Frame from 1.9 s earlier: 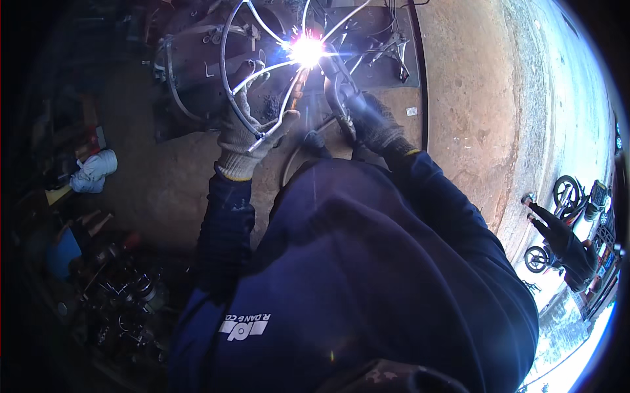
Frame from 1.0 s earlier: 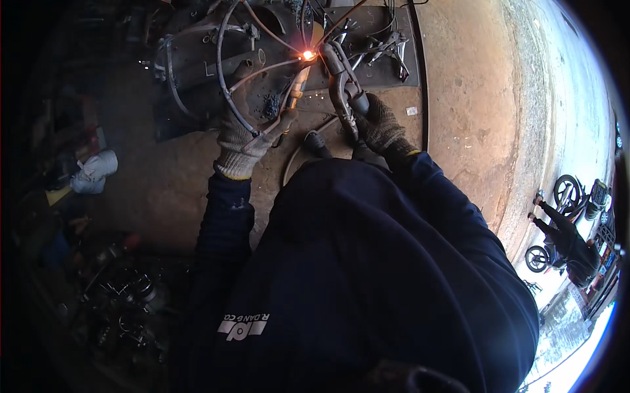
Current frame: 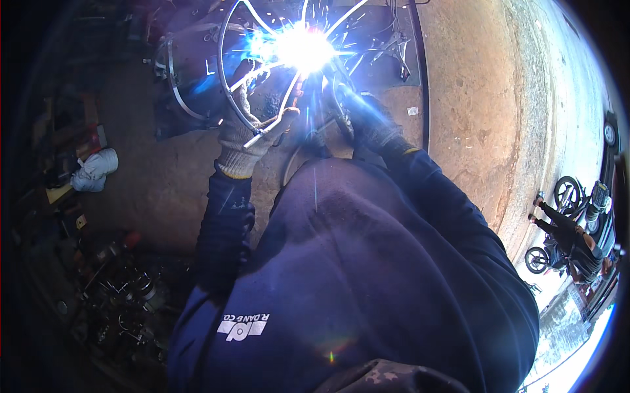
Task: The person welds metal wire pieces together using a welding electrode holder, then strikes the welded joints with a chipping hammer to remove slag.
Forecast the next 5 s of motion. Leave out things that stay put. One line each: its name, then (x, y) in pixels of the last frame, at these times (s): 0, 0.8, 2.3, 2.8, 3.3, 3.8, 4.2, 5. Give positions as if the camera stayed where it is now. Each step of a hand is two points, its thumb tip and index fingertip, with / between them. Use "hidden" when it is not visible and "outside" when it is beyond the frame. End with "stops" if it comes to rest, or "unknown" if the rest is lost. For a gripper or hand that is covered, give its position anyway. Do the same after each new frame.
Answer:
curved wire basket frame: (270, 61) (260, 50) (219, 22) (187, 49) (162, 70) (194, 25) (236, 0) (306, 16)
welding electrode holder: (342, 88) (407, 72) outside hidden hidden hidden hidden hidden
left hand: (299, 114)/(250, 65) (291, 108)/(253, 63) (222, 111)/(205, 64) (223, 104)/(191, 85) (195, 132)/(161, 97) (223, 105)/(195, 61) (281, 98)/(223, 52) (307, 83)/(265, 33)
right hand: (342, 115)/(347, 103) (390, 100)/(398, 94) outside unknown

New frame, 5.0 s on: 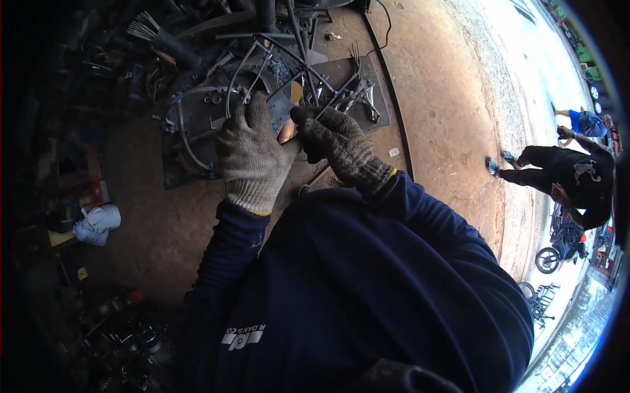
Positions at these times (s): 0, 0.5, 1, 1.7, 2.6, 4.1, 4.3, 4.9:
curved wire basket frame: (285, 79) (285, 85) (300, 78) (184, 183) (243, 195) (268, 185) (276, 178) (281, 179)
chipping hammer: hidden hidden hidden hidden hidden (272, 48) (322, 85) (311, 150)
left hand: (292, 134)/(256, 95) (295, 131)/(260, 90) (290, 118)/(252, 67) (225, 221)/(190, 218) (256, 210)/(250, 208) (291, 193)/(278, 197) (298, 191)/(283, 191) (296, 192)/(275, 197)
right hand: (304, 123)/(294, 118) (314, 124)/(303, 128) (328, 117)/(314, 111) (346, 143)/(344, 149) (305, 107)/(304, 109) (273, 64)/(265, 61) (324, 117)/(313, 110) (317, 176)/(315, 164)

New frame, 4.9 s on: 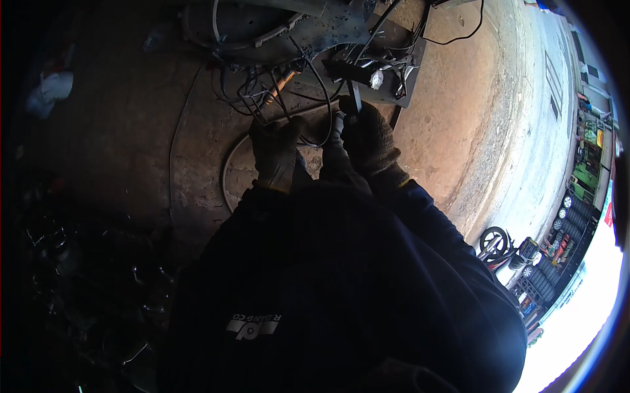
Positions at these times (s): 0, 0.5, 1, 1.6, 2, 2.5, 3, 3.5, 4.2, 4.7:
chipping hammer: (353, 86) (333, 70) (339, 64) (327, 59) (337, 63) (330, 60) (329, 56) (343, 62) (351, 65) (338, 67)
left hand: (298, 121)/(265, 115) (302, 121)/(267, 116) (303, 116)/(272, 115) (305, 116)/(271, 114) (306, 116)/(268, 114) (305, 114)/(270, 113) (306, 115)/(269, 115) (306, 114)/(271, 113) (310, 117)/(272, 115) (305, 117)/(270, 113)
right hand: (345, 117)/(344, 103) (333, 105)/(335, 95) (329, 103)/(330, 88) (334, 107)/(331, 89) (335, 105)/(333, 92) (334, 100)/(334, 89) (336, 96)/(332, 78) (332, 100)/(332, 93) (334, 104)/(338, 87) (329, 106)/(333, 92)

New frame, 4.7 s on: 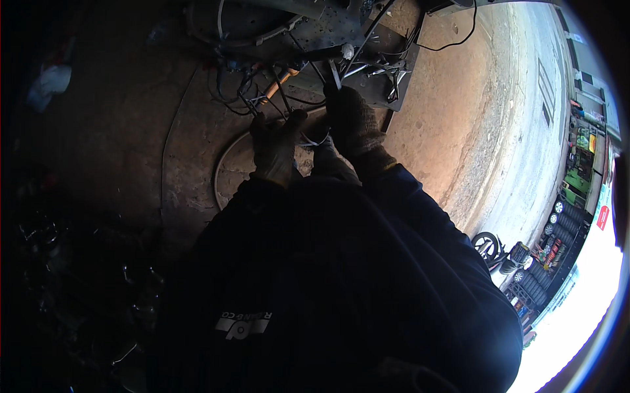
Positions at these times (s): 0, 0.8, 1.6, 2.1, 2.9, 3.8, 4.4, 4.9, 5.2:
curved wire basket frame: (285, 95) (246, 80) (256, 57) (256, 58) (272, 94) (269, 95) (274, 96) (275, 96) (267, 97)
chipping hammer: (334, 69) (319, 93) (301, 108) (341, 53) (346, 78) (355, 37) outside outside outside
left hand: (300, 117)/(265, 113) (263, 99)/(206, 77) (285, 88)/(219, 50) (277, 85)/(211, 54) (294, 116)/(248, 116) (293, 120)/(254, 118) (292, 118)/(267, 113) (287, 120)/(256, 117) (282, 123)/(254, 113)
right hand: (323, 105)/(328, 92) (348, 110)/(338, 86) (342, 108)/(327, 88) (354, 79)/(352, 61) (347, 104)/(340, 94) (355, 72)/(355, 66) outside outside unknown

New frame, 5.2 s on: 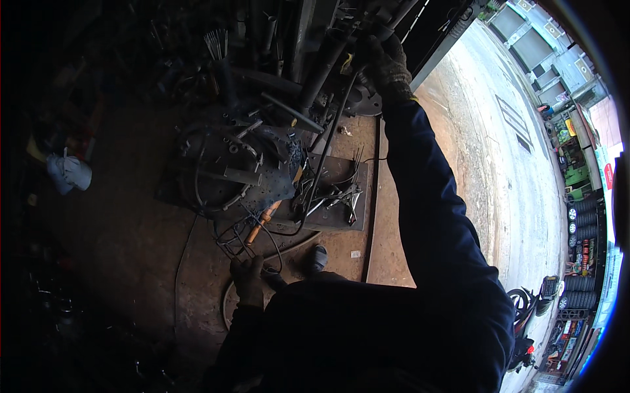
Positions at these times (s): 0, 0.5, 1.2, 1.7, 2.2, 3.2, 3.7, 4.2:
welding electrode holder: (374, 28) (371, 128) (301, 223) (298, 229) (291, 231) (292, 236) (293, 229) (292, 231)
left hand: (261, 262)/(241, 254) (259, 265)/(234, 256) (256, 258)/(229, 255) (255, 261)/(237, 258) (259, 261)/(230, 256) (259, 261)/(229, 259) (259, 259)/(231, 252) (257, 261)/(224, 256)
right hand: (371, 39)/(373, 29) (362, 162)/(349, 139) (307, 247)/(309, 225) (304, 252)/(307, 229) (300, 245)/(301, 230) (299, 252)/(288, 234) (297, 247)/(298, 229) (298, 251)/(300, 228)

